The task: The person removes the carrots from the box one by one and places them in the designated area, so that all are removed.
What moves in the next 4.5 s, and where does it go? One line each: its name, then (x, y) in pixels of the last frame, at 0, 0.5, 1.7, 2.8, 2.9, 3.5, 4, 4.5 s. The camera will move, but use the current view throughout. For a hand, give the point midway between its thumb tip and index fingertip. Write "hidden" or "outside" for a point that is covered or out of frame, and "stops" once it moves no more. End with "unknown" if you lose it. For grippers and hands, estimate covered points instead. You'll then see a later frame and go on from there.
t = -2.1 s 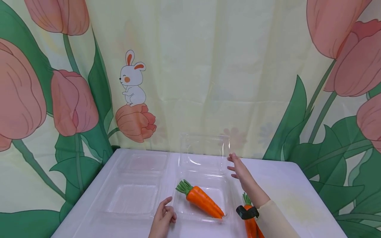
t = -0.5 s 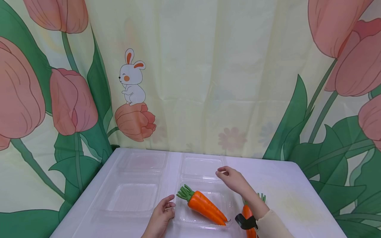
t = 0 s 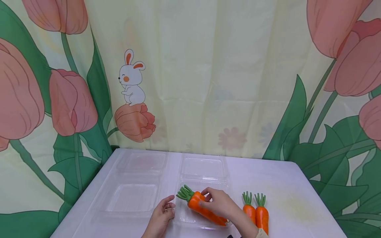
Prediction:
large orange toy carrot: (205, 207) (205, 207) (204, 201) (210, 194) (211, 194) (220, 196) (232, 199) (246, 205)
right hand: (202, 201) (199, 208) (202, 199) (211, 186) (212, 185) (222, 185) (234, 189) (248, 193)

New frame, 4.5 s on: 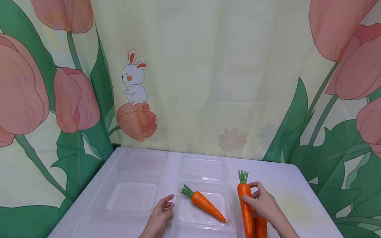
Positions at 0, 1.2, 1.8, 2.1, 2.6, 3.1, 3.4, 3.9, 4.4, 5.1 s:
large orange toy carrot: (245, 205) (277, 220) (274, 222) stops
right hand: (247, 193) (281, 215) (278, 215) (279, 212) (271, 200) (250, 190) (236, 187) (213, 192) (205, 202) (203, 204)

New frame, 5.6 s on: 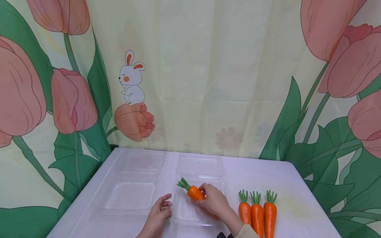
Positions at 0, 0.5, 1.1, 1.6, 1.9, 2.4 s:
slender orange toy carrot: (201, 198) (202, 191) (210, 189) (224, 190) (236, 193) (259, 204)
right hand: (199, 199) (202, 189) (213, 182) (227, 183) (239, 187) (263, 194)

